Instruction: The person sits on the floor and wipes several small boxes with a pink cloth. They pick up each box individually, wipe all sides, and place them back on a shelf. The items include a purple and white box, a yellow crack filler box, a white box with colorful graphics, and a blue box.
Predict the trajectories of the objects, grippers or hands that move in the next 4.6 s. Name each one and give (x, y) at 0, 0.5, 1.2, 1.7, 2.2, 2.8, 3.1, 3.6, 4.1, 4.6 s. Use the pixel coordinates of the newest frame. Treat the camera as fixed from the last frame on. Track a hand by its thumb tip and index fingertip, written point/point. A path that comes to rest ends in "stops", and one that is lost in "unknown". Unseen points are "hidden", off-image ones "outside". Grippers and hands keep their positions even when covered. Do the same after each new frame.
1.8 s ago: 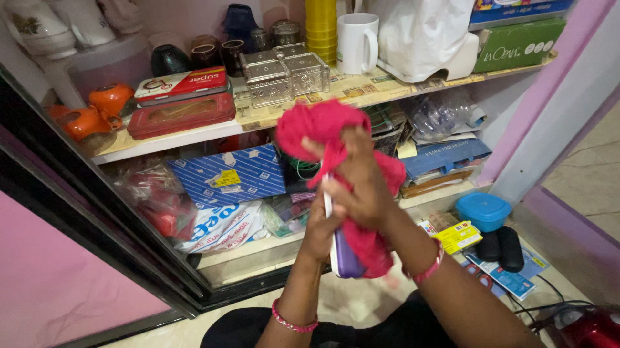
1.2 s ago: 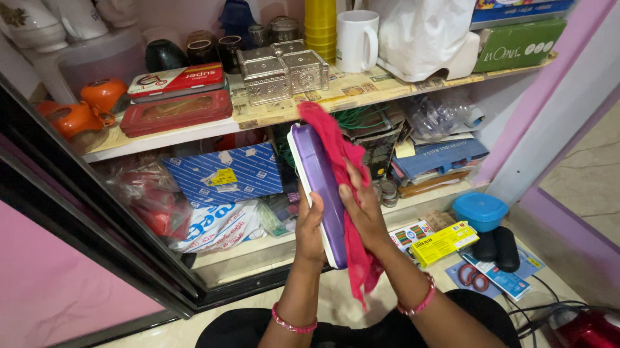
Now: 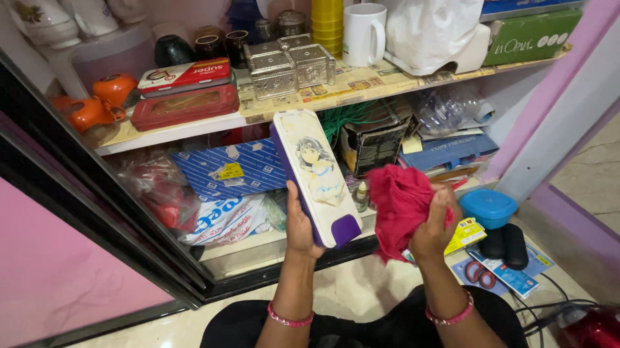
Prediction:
pink cloth: (400, 205) (368, 126) (340, 161) (349, 168) (346, 103) (353, 193) (345, 166) (365, 116) (360, 212) (352, 247)
purple and white pencil box: (316, 178) (353, 201) (333, 192) (324, 151) (341, 183) (333, 157) (335, 149) (347, 200) (316, 165) (310, 174)
left hand: (288, 183)/(318, 167) (331, 195)/(359, 185) (311, 193)/(347, 190) (301, 172)/(337, 164) (310, 161)/(340, 171) (302, 169)/(338, 158) (305, 174)/(335, 162) (321, 187)/(353, 181) (289, 171)/(324, 160) (313, 195)/(308, 167)
right hand: (433, 199)/(422, 194) (336, 174)/(352, 132) (321, 221)/(328, 172) (319, 224)/(320, 188) (323, 175)/(326, 121) (328, 244)/(329, 209) (322, 221)/(323, 182) (334, 167)/(342, 127) (346, 252)/(344, 231) (369, 239)/(374, 226)

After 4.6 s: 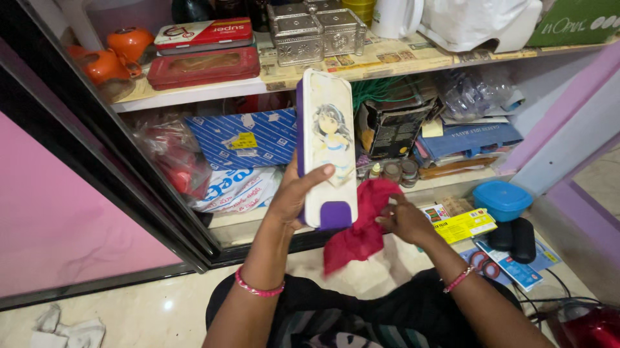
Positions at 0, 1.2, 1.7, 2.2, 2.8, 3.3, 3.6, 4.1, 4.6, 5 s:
purple and white pencil box: (326, 149) (186, 60) (188, 58) (189, 55) (184, 49) stops
yellow crack filler box: (463, 225) (463, 225) (463, 225) (463, 225) (463, 225) (463, 225) (463, 225) (469, 221) (470, 214) (407, 195)
left hand: (330, 170)/(325, 141) (155, 111)/(117, 56) (141, 87)/(141, 58) (146, 82)/(144, 51) (146, 75)/(95, 26) (339, 115)/(319, 75) (432, 162)/(428, 151) (459, 245)/(456, 209) (452, 243)/(452, 212) (392, 209)/(400, 191)
right hand: (378, 221)/(383, 208) (238, 86)/(238, 55) (229, 83)/(234, 63) (240, 83)/(231, 56) (287, 94)/(292, 51) (507, 140)/(521, 132) (505, 204)/(513, 203) (481, 216)/(503, 229) (514, 216)/(512, 223) (410, 213)/(416, 208)

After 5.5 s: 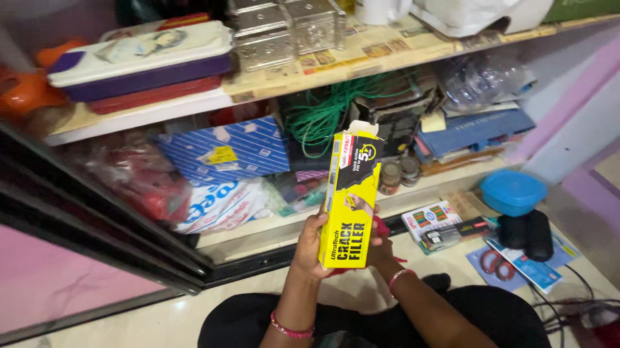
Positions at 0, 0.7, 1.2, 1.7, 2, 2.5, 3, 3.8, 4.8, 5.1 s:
pink cloth: (380, 230) (390, 242) (407, 275) (373, 330) (389, 242) (286, 292) (312, 204) (285, 260) (289, 275) (298, 226)
yellow crack filler box: (351, 197) (350, 185) (393, 246) (387, 164) (389, 261) (294, 185) (351, 259) (304, 154) (322, 161) (346, 279)
left hand: (323, 215)/(352, 193) (325, 199)/(353, 185) (344, 227)/(372, 205) (335, 181)/(374, 171) (357, 224)/(377, 193) (261, 205)/(309, 185) (333, 218)/(344, 204) (329, 230)/(320, 200) (255, 248)/(322, 188) (277, 261)/(335, 194)
right hand: (354, 239)/(356, 230) (406, 236)/(411, 210) (393, 198)/(418, 126) (350, 263)/(366, 210) (383, 171)/(404, 94) (298, 264)/(300, 219) (337, 162)/(335, 102) (308, 224)/(291, 181) (297, 251)/(284, 198) (311, 190)/(306, 123)

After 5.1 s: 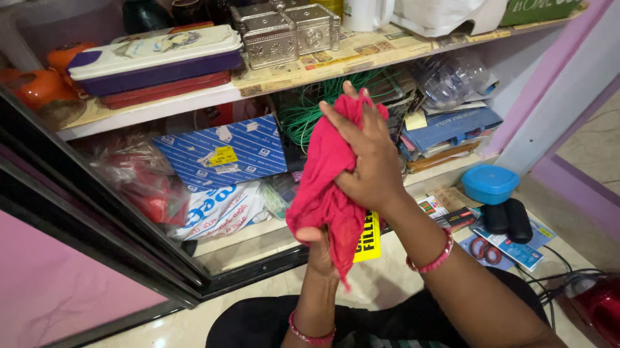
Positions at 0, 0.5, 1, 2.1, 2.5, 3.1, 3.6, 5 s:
pink cloth: (327, 179) (328, 231) (366, 201) (396, 203) (407, 219) (398, 207) (371, 208) (343, 163)
yellow crack filler box: (366, 236) (323, 160) (356, 141) (400, 138) (370, 149) (313, 186) (335, 160) (350, 218)
left hand: (298, 234)/(344, 177) (296, 228)/(337, 199) (342, 223)/(360, 193) (304, 196)/(358, 166) (397, 182)/(368, 151) (298, 188)/(325, 176) (316, 186)/(347, 172) (318, 212)/(350, 193)
right hand: (326, 167)/(322, 104) (322, 245)/(326, 192) (375, 138)/(384, 98) (390, 196)/(437, 156) (390, 208)/(412, 181) (414, 185)/(434, 180) (356, 247)/(351, 213) (321, 199)/(307, 158)

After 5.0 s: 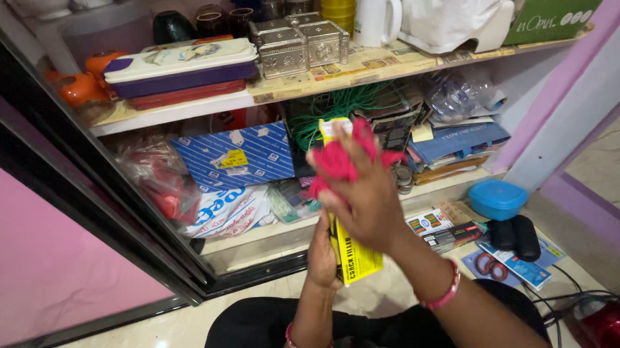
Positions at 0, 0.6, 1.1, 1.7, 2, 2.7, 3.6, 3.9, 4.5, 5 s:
pink cloth: (344, 162) (326, 215) (324, 167) (320, 205) (321, 220) (319, 169) (373, 129) (340, 170) (352, 169) (324, 126)
yellow crack filler box: (351, 217) (312, 171) (331, 199) (312, 167) (312, 172) (337, 217) (351, 194) (314, 187) (315, 179) (300, 117)
left hand: (320, 210)/(352, 193) (293, 209)/(319, 188) (308, 211)/(339, 189) (303, 216)/(324, 194) (294, 212)/(326, 192) (304, 214)/(335, 191) (336, 212)/(348, 189) (303, 206)/(322, 191) (298, 200)/(295, 161) (291, 167)/(312, 141)
right hand: (322, 195)/(311, 156) (306, 253)/(300, 223) (307, 200)/(291, 169) (305, 242)/(293, 211) (304, 255)/(293, 226) (304, 206)/(294, 172) (359, 139)/(359, 105) (327, 192)/(336, 144) (338, 185)/(335, 143) (303, 157)/(296, 117)

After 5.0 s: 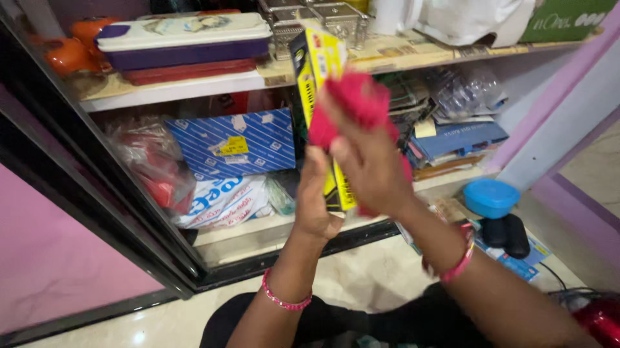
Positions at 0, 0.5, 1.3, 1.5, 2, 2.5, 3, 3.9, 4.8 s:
pink cloth: (356, 111) (319, 147) (348, 158) (350, 181) (384, 98) (361, 182) (401, 105) (360, 210) (382, 264)
yellow crack filler box: (322, 102) (297, 116) (328, 123) (332, 128) (374, 188) (337, 135) (372, 184) (317, 152) (409, 189)
left hand: (311, 156)/(330, 129) (296, 173)/(293, 132) (320, 183)/(344, 164) (314, 184)/(339, 166) (355, 191)/(371, 167) (298, 182)/(339, 165) (383, 220)/(364, 162) (319, 185)/(305, 144) (382, 247)/(389, 181)
right hand: (332, 144)/(325, 100) (314, 169)/(293, 141) (321, 193)/(318, 153) (322, 215)/(317, 179) (350, 123)/(353, 79) (329, 220)/(326, 188) (362, 129)/(374, 79) (343, 228)/(356, 179) (445, 192)/(427, 145)

